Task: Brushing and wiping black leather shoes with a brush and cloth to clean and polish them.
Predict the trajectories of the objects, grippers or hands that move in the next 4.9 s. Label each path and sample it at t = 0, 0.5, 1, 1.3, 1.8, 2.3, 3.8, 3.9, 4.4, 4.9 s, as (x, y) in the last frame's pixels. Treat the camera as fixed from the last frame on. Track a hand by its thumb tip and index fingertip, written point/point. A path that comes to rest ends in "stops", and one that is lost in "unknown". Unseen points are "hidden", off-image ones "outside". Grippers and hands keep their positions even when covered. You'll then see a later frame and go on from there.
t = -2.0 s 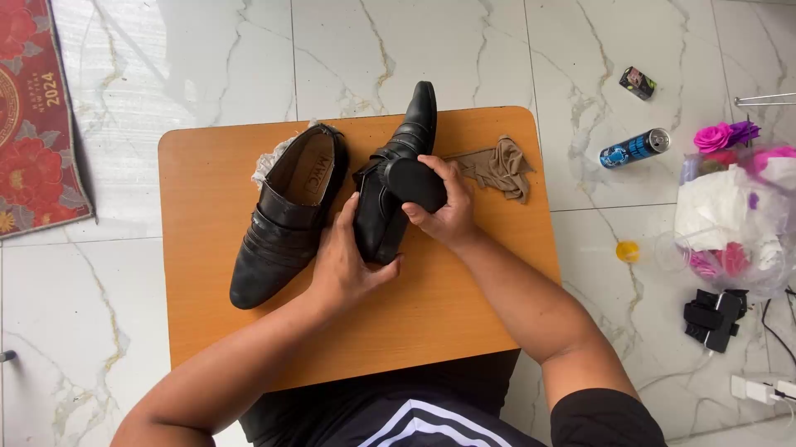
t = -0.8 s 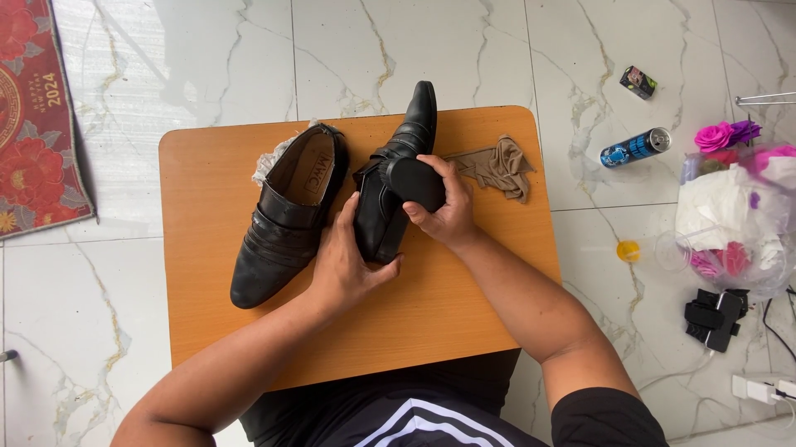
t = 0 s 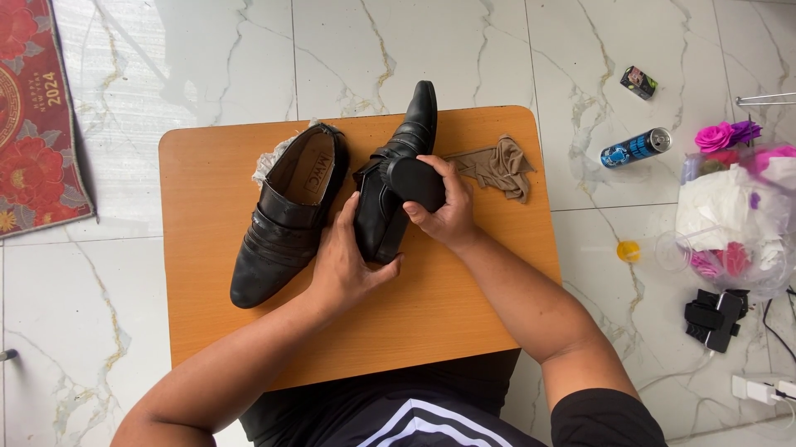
black oval shoe brush: (415, 184) (416, 184) (433, 161) (405, 198) (418, 179) (432, 160) (402, 200) (402, 198) (417, 176) (440, 154)
right hand: (403, 204)/(421, 157) (404, 204)/(420, 158) (423, 178)/(442, 133) (390, 223)/(403, 165) (407, 198)/(424, 148) (424, 178)/(439, 134) (386, 224)/(402, 169) (389, 224)/(402, 169) (408, 198)/(421, 148) (434, 170)/(445, 130)

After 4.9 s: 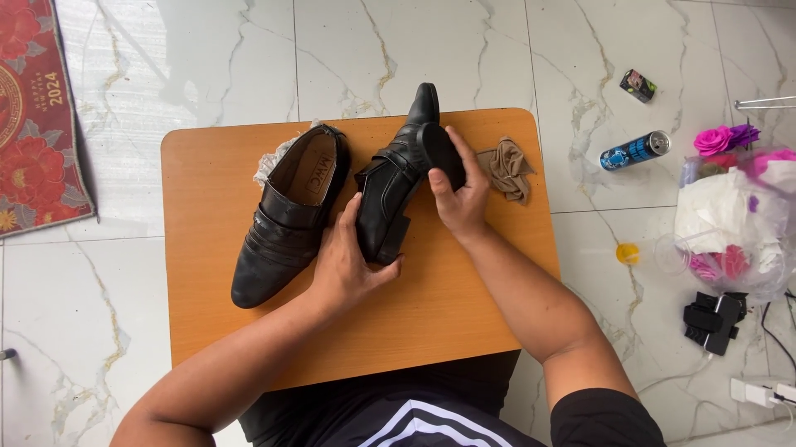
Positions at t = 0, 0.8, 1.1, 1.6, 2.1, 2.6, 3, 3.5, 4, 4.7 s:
black oval shoe brush: (442, 155) (427, 169) (412, 185) (432, 164) (437, 159) (425, 170) (432, 164) (418, 182) (396, 207) (433, 163)
right hand: (436, 171)/(447, 131) (417, 190)/(430, 145) (404, 206)/(421, 156) (423, 182)/(435, 144) (428, 177)/(444, 138) (416, 189)/(437, 143) (420, 184)/(441, 141) (407, 202)/(425, 153) (383, 231)/(396, 176) (423, 183)/(438, 143)

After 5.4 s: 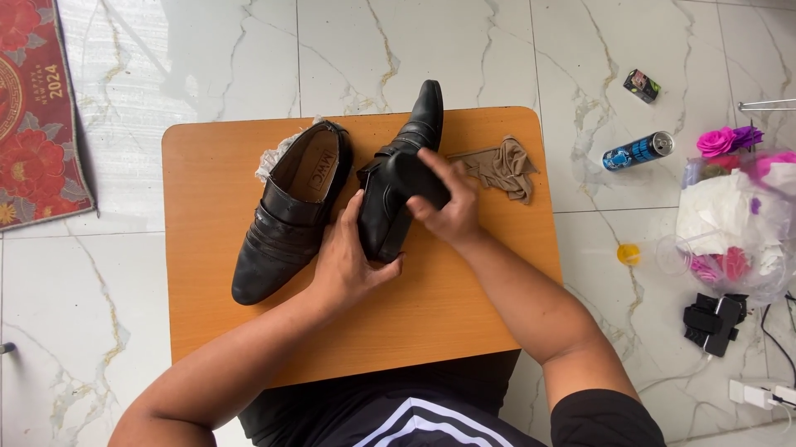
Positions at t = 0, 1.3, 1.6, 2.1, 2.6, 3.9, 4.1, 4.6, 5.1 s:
black oval shoe brush: (418, 181) (430, 168) (407, 197) (421, 179) (429, 171) (423, 175) (414, 186) (433, 167) (446, 154)
right hand: (408, 201)/(422, 152) (422, 185)/(436, 140) (392, 222)/(410, 166) (412, 201)/(426, 152) (417, 192)/(433, 144) (414, 194)/(432, 149) (402, 208)/(416, 157) (420, 183)/(435, 140) (438, 164)/(453, 127)

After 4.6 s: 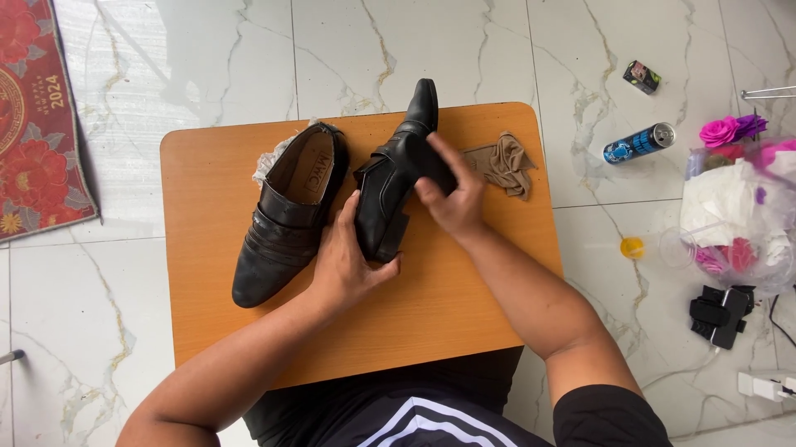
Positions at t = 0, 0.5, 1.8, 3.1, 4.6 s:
black oval shoe brush: (428, 165) (440, 152) (433, 158) (433, 159) (401, 200)
right hand: (415, 181)/(429, 138) (432, 162)/(446, 124) (425, 173)/(437, 134) (423, 177)/(437, 135) (388, 221)/(403, 166)

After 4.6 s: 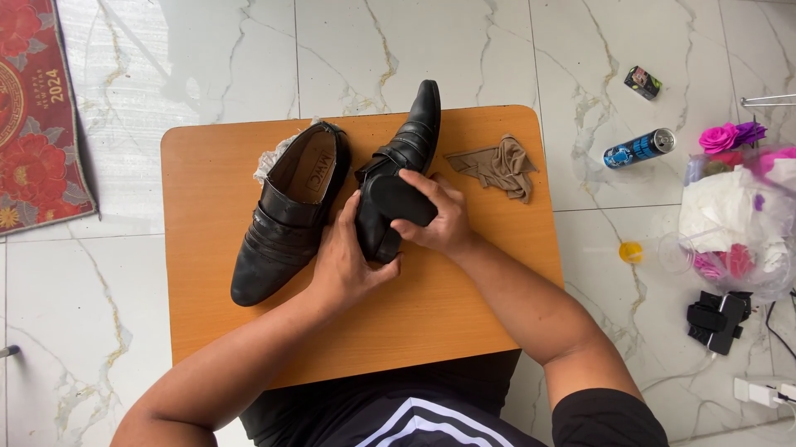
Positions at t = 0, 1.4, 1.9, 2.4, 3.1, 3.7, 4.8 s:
black oval shoe brush: (403, 201) (429, 166) (433, 162) (416, 181) (433, 163) (421, 176) (409, 189)
right hand: (389, 223)/(405, 168) (421, 182)/(437, 138) (423, 183)/(441, 142) (404, 203)/(424, 156) (422, 182)/(436, 140) (407, 197)/(427, 150) (394, 212)/(412, 161)

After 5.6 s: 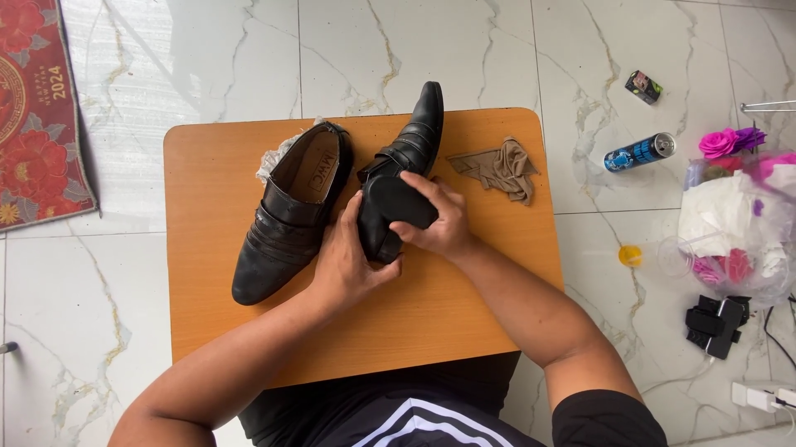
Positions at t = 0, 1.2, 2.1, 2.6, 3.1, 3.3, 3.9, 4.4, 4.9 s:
black oval shoe brush: (403, 202) (436, 164) (440, 157) (423, 176) (403, 198) (434, 162) (437, 159) (423, 175) (402, 204)
right hand: (386, 225)/(404, 171) (423, 182)/(443, 142) (431, 180)/(447, 141) (408, 196)/(426, 150) (389, 223)/(408, 169) (428, 180)/(437, 142) (425, 179)/(443, 140) (411, 196)/(431, 152) (386, 224)/(402, 170)

